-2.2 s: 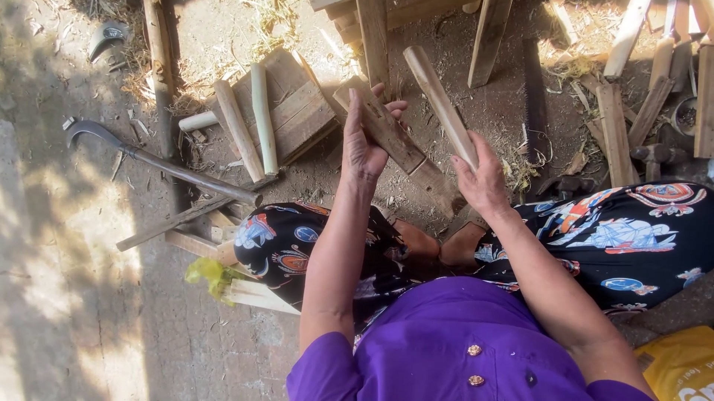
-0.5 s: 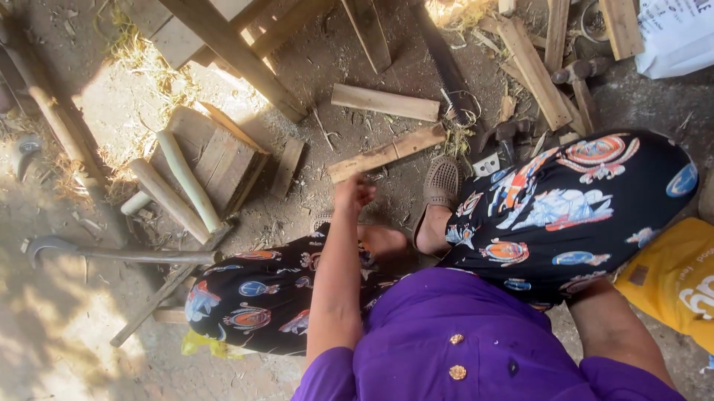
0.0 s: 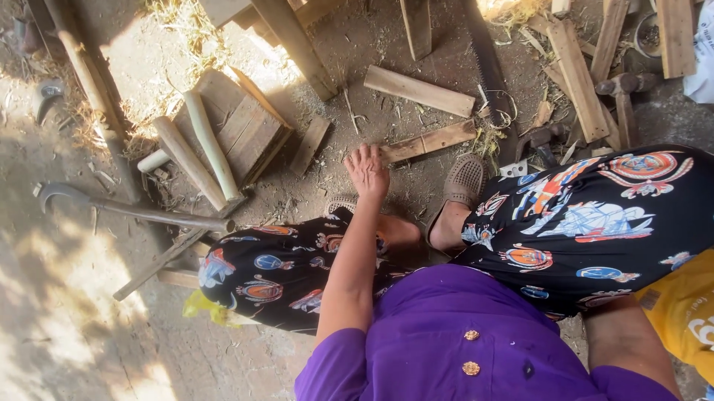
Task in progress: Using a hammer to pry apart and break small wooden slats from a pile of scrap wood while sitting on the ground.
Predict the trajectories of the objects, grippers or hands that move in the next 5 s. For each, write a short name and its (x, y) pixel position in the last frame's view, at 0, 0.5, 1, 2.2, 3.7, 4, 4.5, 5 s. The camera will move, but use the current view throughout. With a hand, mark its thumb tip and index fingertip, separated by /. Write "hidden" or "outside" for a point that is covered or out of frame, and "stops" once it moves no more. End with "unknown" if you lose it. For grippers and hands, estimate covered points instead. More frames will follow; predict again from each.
brown wooden slat with a nail: (422, 144) (419, 146) (382, 129) (400, 132) (394, 143) (395, 142) (391, 147) (403, 137)
claw hammer with black handle: (544, 151) (544, 151) hidden (698, 55) (437, 131) (432, 140) (417, 165) (404, 157)
left hand: (381, 170)/(378, 149) (378, 167)/(376, 157) (363, 171)/(351, 163) (367, 164)/(368, 156) (375, 170)/(370, 162) stops

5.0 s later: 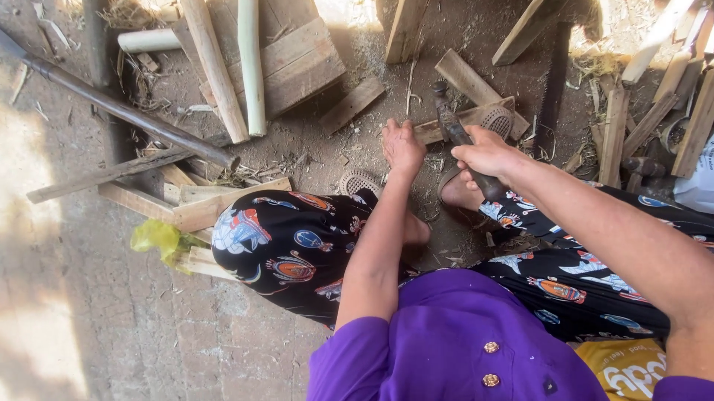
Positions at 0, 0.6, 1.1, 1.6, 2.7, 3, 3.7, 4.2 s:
brown wooden slat with a nail: (460, 123) (438, 131) (438, 131) (438, 131) (436, 138) (443, 122) stops
claw hammer with black handle: (465, 145) (466, 179) (481, 174) (495, 154) (495, 132) (464, 151) (439, 139) (435, 103)
left hand: (414, 142)/(411, 131) (470, 146)/(447, 146) (485, 147)/(467, 161) (426, 126)/(422, 134) (396, 128)/(388, 114) (418, 106)/(410, 100) (441, 151)/(432, 137) (412, 67)/(403, 68)
right hand: (458, 153)/(468, 133) (462, 184)/(467, 167) (484, 216)/(493, 198) (536, 191)/(535, 186) (554, 153)/(544, 151) (484, 202)/(495, 176) (377, 162)/(377, 156) (398, 135)/(394, 134)

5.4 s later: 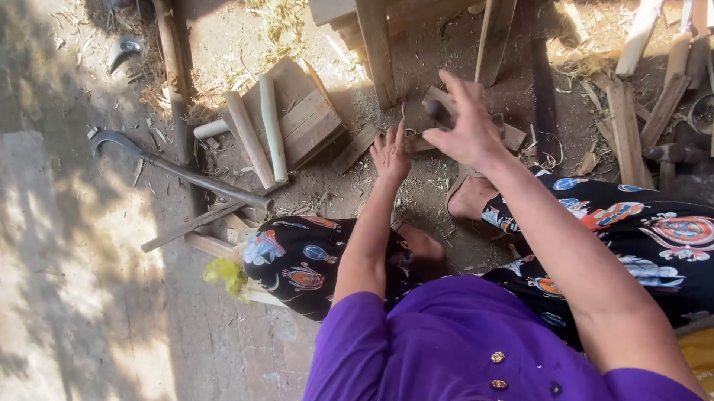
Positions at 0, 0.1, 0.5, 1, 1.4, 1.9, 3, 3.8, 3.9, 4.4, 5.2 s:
brown wooden slat with a nail: (424, 141) (435, 128) (440, 131) (432, 136) (397, 154) (399, 156) (412, 160) (414, 146) (410, 159) (410, 154) (402, 152)
claw hammer with black handle: (438, 114) (422, 111) (481, 89) (507, 94) (451, 121) (479, 108) (479, 155) (470, 196) (469, 206) (466, 180) (465, 176)
left hand: (403, 154)/(401, 120) (411, 150)/(409, 127) (405, 148)/(401, 132) (402, 143)/(400, 142) (371, 143)/(362, 152) (378, 160)/(374, 144) (397, 150)/(392, 136) (401, 150)/(409, 127) (395, 149)/(405, 127) (402, 145)/(406, 124) (390, 140)/(395, 123)
right hand: (434, 130)/(443, 66) (410, 124)/(410, 94) (465, 70)/(471, 93) (520, 65)/(522, 82) (458, 90)/(461, 106) (510, 68)/(516, 82) (484, 175)/(481, 156) (469, 219)/(483, 198) (471, 230)/(481, 203) (483, 225)/(477, 182) (483, 215)/(477, 174)

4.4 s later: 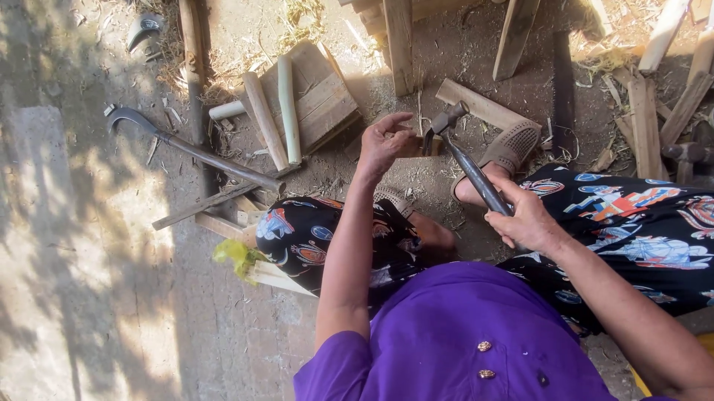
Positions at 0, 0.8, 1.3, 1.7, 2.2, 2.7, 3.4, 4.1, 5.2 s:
brown wooden slat with a nail: (417, 146) (410, 144) (420, 147) (421, 152) (426, 140) (430, 139) (402, 147) (411, 144) (420, 120)
claw hammer with black handle: (474, 173) (473, 170) (478, 187) (465, 195) (475, 170) (486, 162) (462, 168) (441, 175) (560, 189)
left hand: (410, 135)/(414, 115) (397, 131)/(403, 114) (417, 140)/(428, 122) (415, 139)/(426, 121) (417, 120)/(427, 109) (416, 112)/(421, 101) (383, 123)/(381, 129) (393, 129)/(383, 140) (391, 110)/(377, 114)
right hand: (490, 219)/(485, 175) (491, 209)/(485, 167) (487, 218)/(483, 212) (468, 219)/(460, 208) (494, 213)/(494, 209) (516, 201)/(520, 191) (485, 199)/(493, 189) (448, 218)/(450, 207) (544, 253)/(549, 240)

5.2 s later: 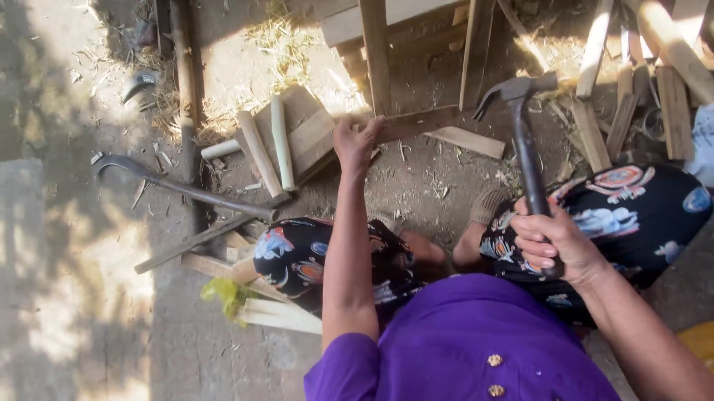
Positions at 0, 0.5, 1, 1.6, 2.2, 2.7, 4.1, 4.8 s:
brown wooden slat with a nail: (406, 126) (386, 141) (401, 122) (397, 114) (396, 109) (403, 115) (400, 124) (404, 125)
claw hammer with black handle: (529, 167) (693, 213) (461, 171) (430, 167) (433, 160) (439, 167) (486, 110) (447, 172)
left hand: (381, 118)/(369, 123) (393, 125)/(390, 116) (413, 91)/(410, 98) (398, 83)/(398, 90) (393, 73)/(396, 80) (412, 78)/(414, 85) (439, 84)/(441, 91) (407, 95)/(410, 100)
right hand: (523, 224)/(526, 213) (629, 242)/(654, 220) (450, 185)/(451, 183) (418, 182)/(420, 177) (418, 179)/(421, 172) (437, 186)/(441, 182) (497, 100)/(485, 96) (441, 195)/(438, 187)

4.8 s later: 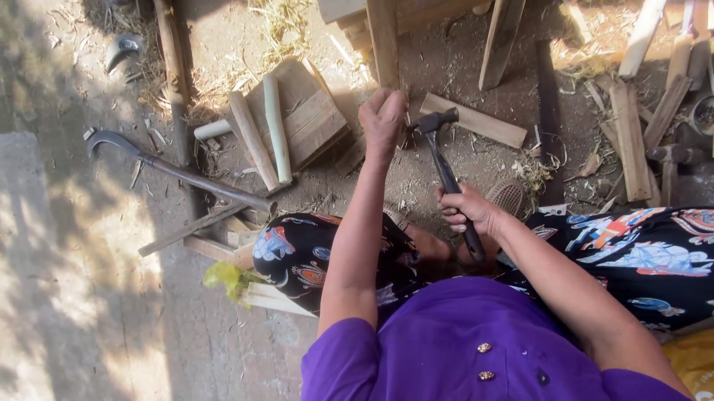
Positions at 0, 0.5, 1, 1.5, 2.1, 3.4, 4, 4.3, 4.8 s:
brown wooden slat with a nail: (402, 134) (401, 134) (414, 135) (413, 134) (412, 133) (393, 129) (416, 131) (448, 140) (450, 135)
claw hammer with black handle: (448, 180) (446, 194) (453, 183) (485, 172) (463, 196) (463, 163) (452, 168) stops
left hand: (406, 99)/(409, 105) (419, 109)/(420, 111) (427, 98)/(429, 106) (429, 100)/(434, 106) (415, 102)/(419, 110) (390, 103)/(396, 114) (352, 110)/(367, 115) (394, 139)/(405, 146) (438, 142)/(442, 153)
right hand: (442, 205)/(439, 196) (433, 207)/(432, 199) (442, 200)/(446, 201) (496, 157)/(487, 156) (434, 204)/(433, 193) (457, 179)/(463, 174) (459, 160)/(458, 160) (457, 144)/(442, 158) (451, 145)/(445, 158)

